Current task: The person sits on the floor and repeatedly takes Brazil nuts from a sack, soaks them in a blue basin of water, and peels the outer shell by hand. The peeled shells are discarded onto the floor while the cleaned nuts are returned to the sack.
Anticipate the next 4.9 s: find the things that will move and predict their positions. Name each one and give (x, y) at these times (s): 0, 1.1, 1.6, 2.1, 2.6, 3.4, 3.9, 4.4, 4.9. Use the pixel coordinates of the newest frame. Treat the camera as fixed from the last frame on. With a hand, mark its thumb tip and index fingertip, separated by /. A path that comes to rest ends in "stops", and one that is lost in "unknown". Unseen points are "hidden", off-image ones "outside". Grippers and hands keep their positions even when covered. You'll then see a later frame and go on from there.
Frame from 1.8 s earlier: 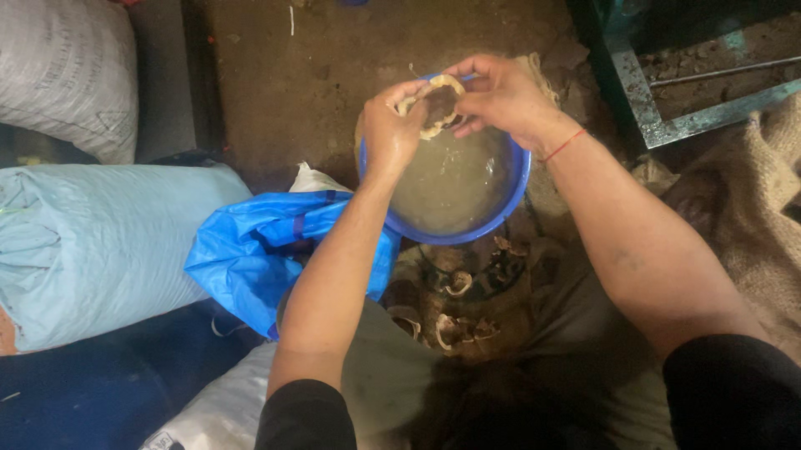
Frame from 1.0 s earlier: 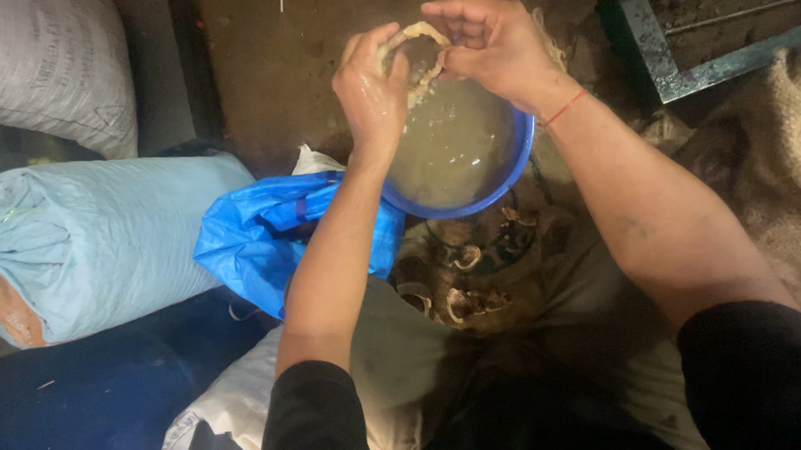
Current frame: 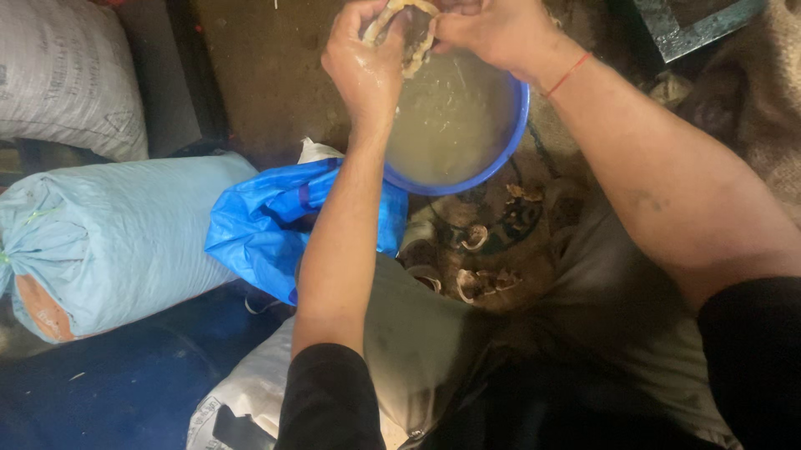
large broken brown nut shell with pale rim: (404, 34) (409, 38) (414, 33) (415, 26) (413, 22) (405, 14) (408, 10) (392, 31) (381, 18)
left hand: (399, 20)/(383, 8) (395, 32)/(389, 4) (402, 29)/(385, 4) (403, 14)/outside (413, 7)/outside (415, 2)/outside (397, 7)/outside (389, 31)/outside (379, 29)/outside
right hand: (436, 24)/(420, 7) (436, 23)/outside (437, 27)/(433, 2) (435, 17)/(427, 7) (434, 15)/outside (428, 18)/outside (423, 55)/outside (410, 82)/outside (398, 63)/outside

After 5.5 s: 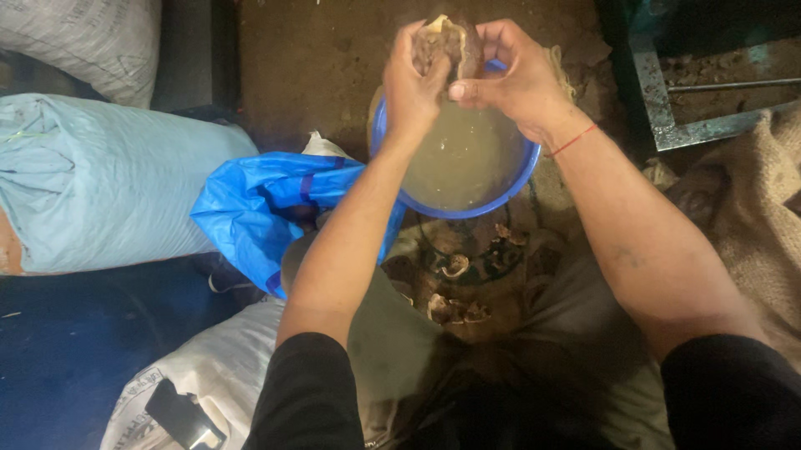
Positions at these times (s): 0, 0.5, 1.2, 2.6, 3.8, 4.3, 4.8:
large broken brown nut shell with pale rim: (448, 50) (452, 46) (452, 48) (474, 55) (479, 71) (466, 81) (462, 80)
left hand: (442, 52)/(434, 30) (437, 53)/(431, 14) (435, 41)/(439, 28) (456, 62)/(461, 31) (448, 62)/(458, 28) (433, 52)/(458, 36) (432, 51)/(454, 37)
right hand: (457, 91)/(467, 41) (456, 91)/(472, 37) (456, 76)/(469, 43) (465, 89)/(491, 21) (480, 54)/(484, 47) (481, 67)/(480, 54) (473, 68)/(470, 54)

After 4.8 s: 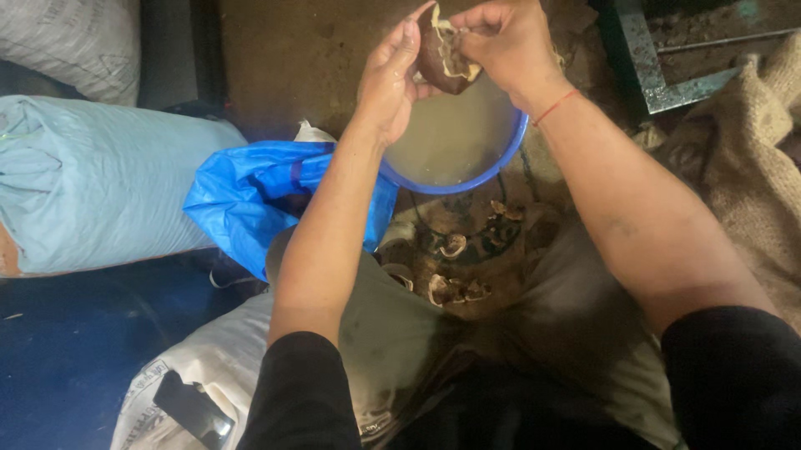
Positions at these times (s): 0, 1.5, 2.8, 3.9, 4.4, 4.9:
large broken brown nut shell with pale rim: (447, 51) (426, 72) (419, 72) (411, 79) (409, 81) (417, 82)
left hand: (409, 24)/(434, 6) (397, 43)/(413, 43) (395, 56)/(408, 43) (353, 30)/(412, 52) (351, 28)/(401, 60) (351, 32)/(415, 67)
right hand: (457, 37)/(452, 22) (425, 68)/(445, 46) (428, 76)/(445, 51) (425, 70)/(429, 29) (420, 80)/outside (428, 87)/outside

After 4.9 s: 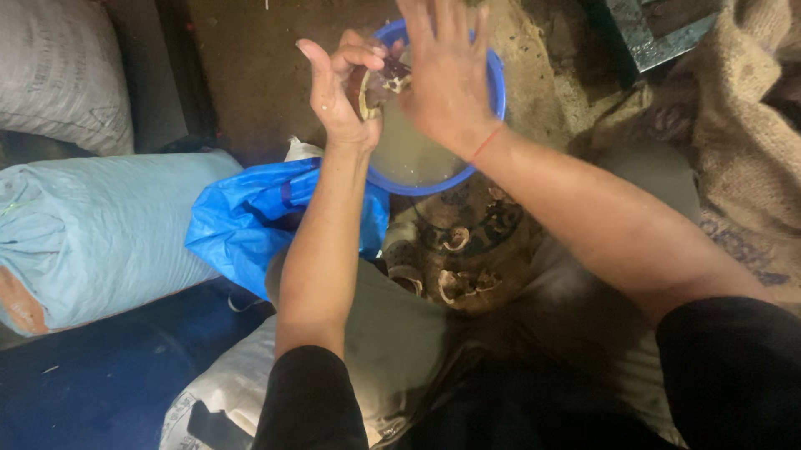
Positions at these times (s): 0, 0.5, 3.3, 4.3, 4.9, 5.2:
large broken brown nut shell with pale rim: (377, 87) (377, 85) (388, 76) hidden (432, 98) (446, 107)
left hand: (300, 50)/(372, 73) (296, 52)/(372, 71) (350, 22)/(406, 30) (422, 141)/(420, 139) (441, 98)/(454, 110) (442, 111)/(440, 118)
right hand: (390, 89)/outside (392, 96)/(404, 20) unknown

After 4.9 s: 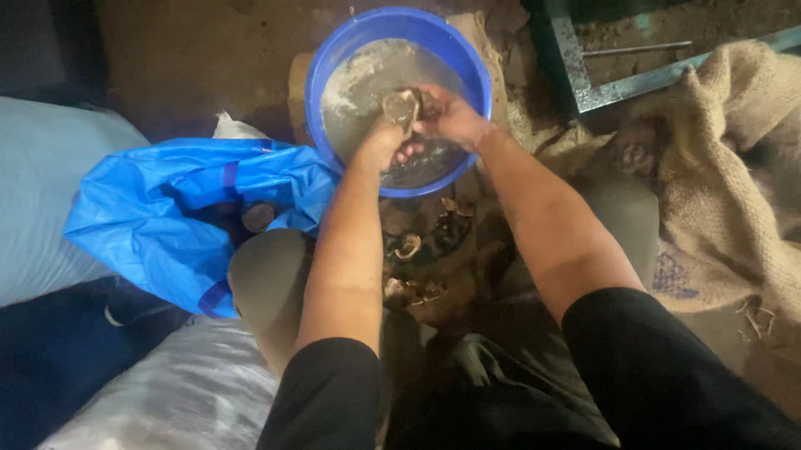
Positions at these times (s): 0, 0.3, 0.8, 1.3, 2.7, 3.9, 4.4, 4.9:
large broken brown nut shell with pale rim: (403, 108) (411, 120) (414, 101) (419, 75) hidden hidden hidden hidden
brown nut shell half with pale rim: hidden hidden hidden hidden (372, 91) (414, 145) hidden hidden
left hand: (407, 110)/(416, 125) (402, 123)/(396, 130) (400, 128)/(399, 127) (403, 139)/(393, 129) (379, 88)/(375, 84) (420, 137)/(421, 119) (423, 121)/(418, 106) (415, 102)/(393, 86)
right hand: (414, 131)/(408, 89) (415, 115)/(412, 111) (418, 130)/(415, 136) (410, 99)/(411, 71) (489, 62)/(505, 48) (417, 112)/(419, 101) (413, 105)/(429, 74) (752, 83)/(794, 65)

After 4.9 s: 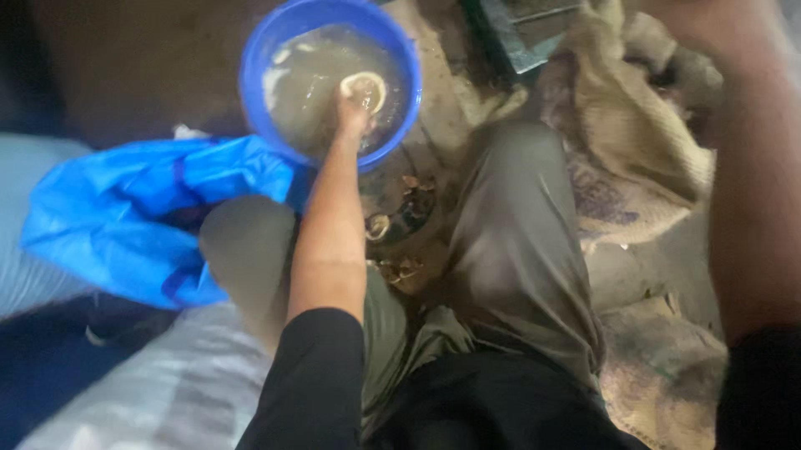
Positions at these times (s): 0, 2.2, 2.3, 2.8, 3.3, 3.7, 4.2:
brown nut shell half with pale interior: hidden (362, 79) (352, 69) (343, 47) (550, 99) (717, 140) hidden
round nut shell half with tan interior: hidden hidden hidden hidden hidden (371, 104) (318, 57)
left hand: (362, 97)/(339, 85) (354, 85)/(352, 69) (340, 78)/(338, 58) (342, 71)/(353, 71) (381, 135)/(379, 109) (367, 108)/(365, 100) (317, 53)/(309, 50)
right hand: (656, 18)/outside (381, 19)/(384, 3) (375, 35)/(369, 5) (350, 87)/(334, 33) (643, 43)/(654, 47) (713, 145)/(746, 119) (459, 5)/outside

